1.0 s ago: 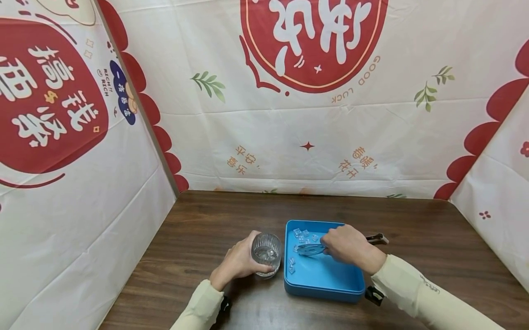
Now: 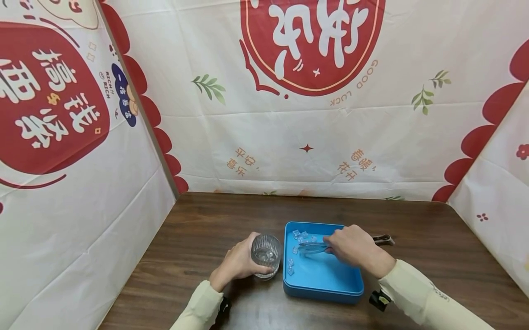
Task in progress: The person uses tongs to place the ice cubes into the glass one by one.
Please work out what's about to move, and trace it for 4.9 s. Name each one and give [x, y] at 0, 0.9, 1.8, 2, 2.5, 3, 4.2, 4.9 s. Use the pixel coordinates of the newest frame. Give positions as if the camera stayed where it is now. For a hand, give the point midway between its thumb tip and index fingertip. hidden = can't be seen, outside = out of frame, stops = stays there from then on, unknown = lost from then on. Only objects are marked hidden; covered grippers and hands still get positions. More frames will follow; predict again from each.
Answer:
metal tongs: [322, 246] [327, 231] [316, 223] [310, 223] [298, 225] [293, 226] [296, 231] [309, 233]
clear ice cube: [303, 247] [303, 231] [290, 224] [284, 224] [273, 227] [268, 229] hidden hidden
right hand: [337, 251] [341, 237] [330, 230] [325, 229] [314, 232] [309, 234] [308, 236] [321, 238]

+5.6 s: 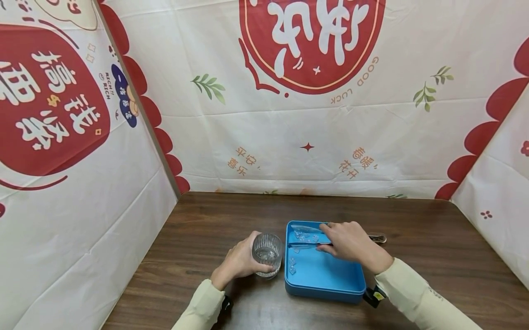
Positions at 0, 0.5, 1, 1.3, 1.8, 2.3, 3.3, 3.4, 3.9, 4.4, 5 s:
metal tongs: [317, 237] [316, 242] [315, 243] [315, 245] [314, 246] [315, 246] [322, 236] [322, 234] [322, 227] stops
clear ice cube: [297, 250] [297, 250] [297, 250] [297, 250] [296, 247] [296, 245] [301, 233] [301, 231] [300, 224] stops
right hand: [328, 240] [326, 246] [325, 248] [325, 250] [326, 251] [329, 252] [337, 243] [338, 242] [337, 236] stops

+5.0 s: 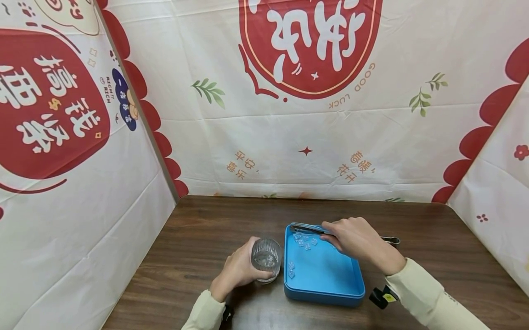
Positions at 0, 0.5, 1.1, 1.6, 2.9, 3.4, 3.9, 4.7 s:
metal tongs: [318, 230] [314, 231] [300, 233] [292, 236] [288, 241] [297, 239] [310, 239] [317, 247]
clear ice cube: [295, 227] [291, 228] [276, 231] [269, 233] [265, 239] hidden hidden hidden
right hand: [334, 239] [330, 240] [316, 241] [309, 244] [304, 248] [307, 242] [320, 241] [329, 253]

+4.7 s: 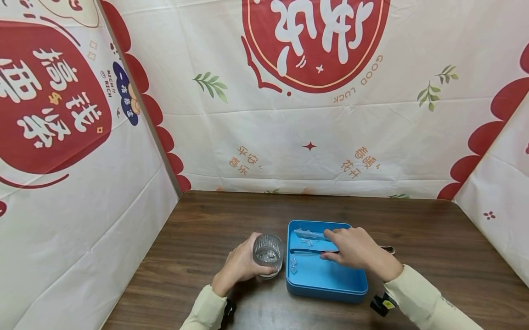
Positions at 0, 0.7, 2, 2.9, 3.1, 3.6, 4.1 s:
metal tongs: [320, 244] [318, 251] [315, 255] [314, 255] [314, 255] stops
clear ice cube: [294, 262] [294, 262] [294, 258] [294, 255] [294, 255] [295, 254] [295, 249]
right hand: [332, 249] [327, 254] [326, 259] [325, 260] [325, 261] [325, 261] [328, 257]

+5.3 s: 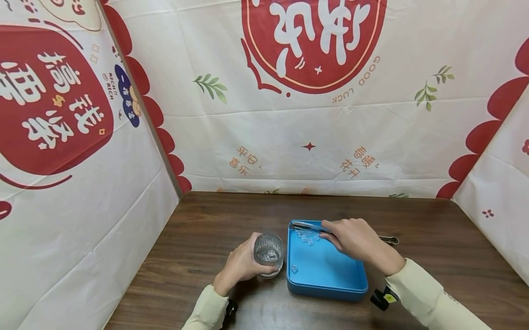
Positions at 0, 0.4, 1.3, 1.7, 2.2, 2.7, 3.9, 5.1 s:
metal tongs: [317, 229] [313, 225] [301, 225] [295, 226] [291, 226] [288, 228] [288, 232] [314, 234]
clear ice cube: [294, 225] [289, 221] [276, 223] [271, 224] [267, 225] [265, 227] hidden hidden
right hand: [333, 237] [328, 234] [316, 234] [311, 235] [307, 235] [305, 236] [302, 239] [324, 236]

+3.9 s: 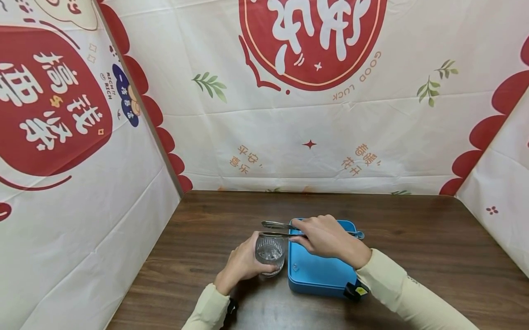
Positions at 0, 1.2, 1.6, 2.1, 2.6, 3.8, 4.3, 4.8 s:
metal tongs: [288, 231] [314, 232] [320, 241] [322, 256] [320, 260] [316, 262] stops
right hand: [302, 237] [325, 235] [331, 244] [333, 259] [330, 262] [327, 267] stops

